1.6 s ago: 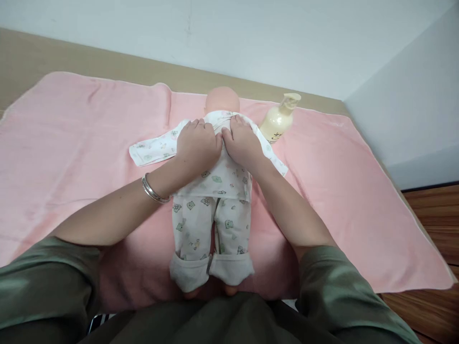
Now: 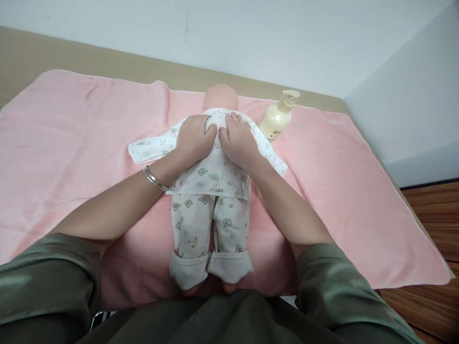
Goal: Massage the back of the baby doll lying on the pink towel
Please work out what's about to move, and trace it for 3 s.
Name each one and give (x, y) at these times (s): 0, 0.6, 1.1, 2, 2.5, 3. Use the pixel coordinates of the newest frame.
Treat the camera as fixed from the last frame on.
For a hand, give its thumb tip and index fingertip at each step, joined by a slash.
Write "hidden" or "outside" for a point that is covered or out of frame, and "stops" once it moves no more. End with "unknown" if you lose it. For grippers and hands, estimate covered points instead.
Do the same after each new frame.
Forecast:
left hand: (211, 125)/(212, 132) (211, 121)/(208, 134) (215, 134)/(215, 139) (209, 125)/(213, 131) (210, 124)/(214, 120) (211, 124)/(215, 121)
right hand: (222, 127)/(226, 113) (220, 132)/(222, 123) (222, 125)/(229, 114) (217, 131)/(225, 117) (220, 127)/(225, 112) (221, 130)/(218, 111)

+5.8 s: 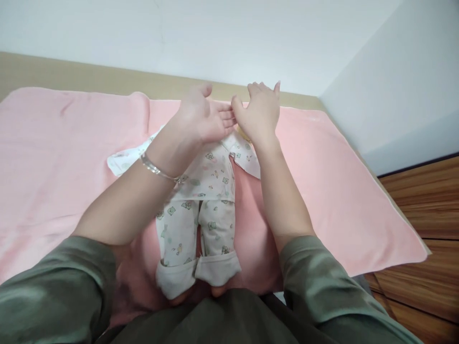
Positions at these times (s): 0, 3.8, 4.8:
left hand: (212, 86)/(239, 115) (173, 92)/(176, 83) (183, 135)/(189, 123)
right hand: (234, 92)/(236, 93) (201, 118)/(180, 115) (197, 134)/(199, 118)

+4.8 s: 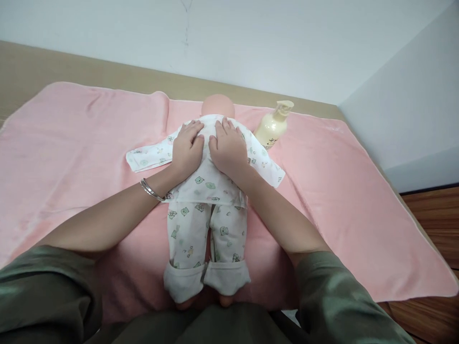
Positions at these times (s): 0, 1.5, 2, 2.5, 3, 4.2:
left hand: (200, 137)/(207, 125) (197, 137)/(208, 128) (198, 137)/(208, 127) (206, 136)/(210, 124) (207, 135)/(213, 128) (207, 135)/(213, 139)
right hand: (214, 137)/(217, 121) (208, 153)/(214, 131) (214, 143)/(226, 129) (215, 138)/(227, 121) (212, 144)/(224, 132) (216, 144)/(221, 129)

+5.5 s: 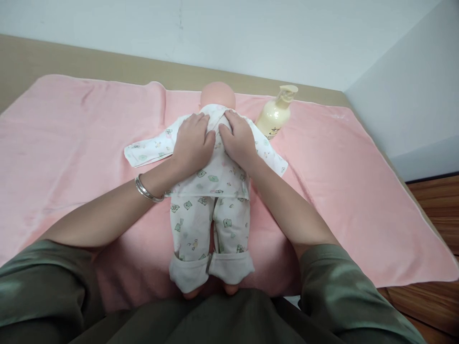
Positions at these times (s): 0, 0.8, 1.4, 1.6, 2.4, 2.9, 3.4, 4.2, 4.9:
left hand: (211, 130)/(214, 117) (208, 129)/(214, 122) (209, 126)/(213, 128) (208, 124)/(211, 127) (209, 127)/(209, 117) (208, 127)/(210, 118) stops
right hand: (223, 121)/(218, 119) (218, 132)/(218, 126) (216, 128)/(224, 128) (217, 131)/(217, 137) (219, 125)/(218, 117) (226, 120)/(220, 97) (219, 126)/(215, 108) (221, 128)/(216, 105) (217, 132)/(209, 117)

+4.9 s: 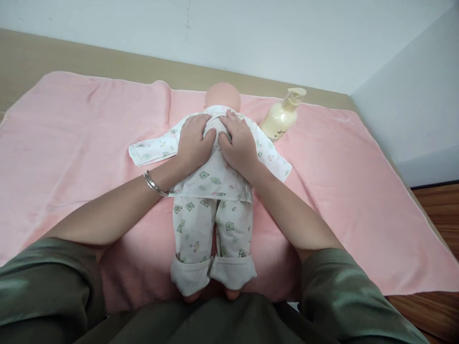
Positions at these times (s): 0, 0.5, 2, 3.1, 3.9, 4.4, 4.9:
right hand: (222, 133)/(214, 118) (223, 133)/(216, 117) (224, 125)/(215, 106) (216, 137)/(205, 126) (288, 78)/(298, 43) (277, 78)/(263, 95) (272, 82)/(268, 94)

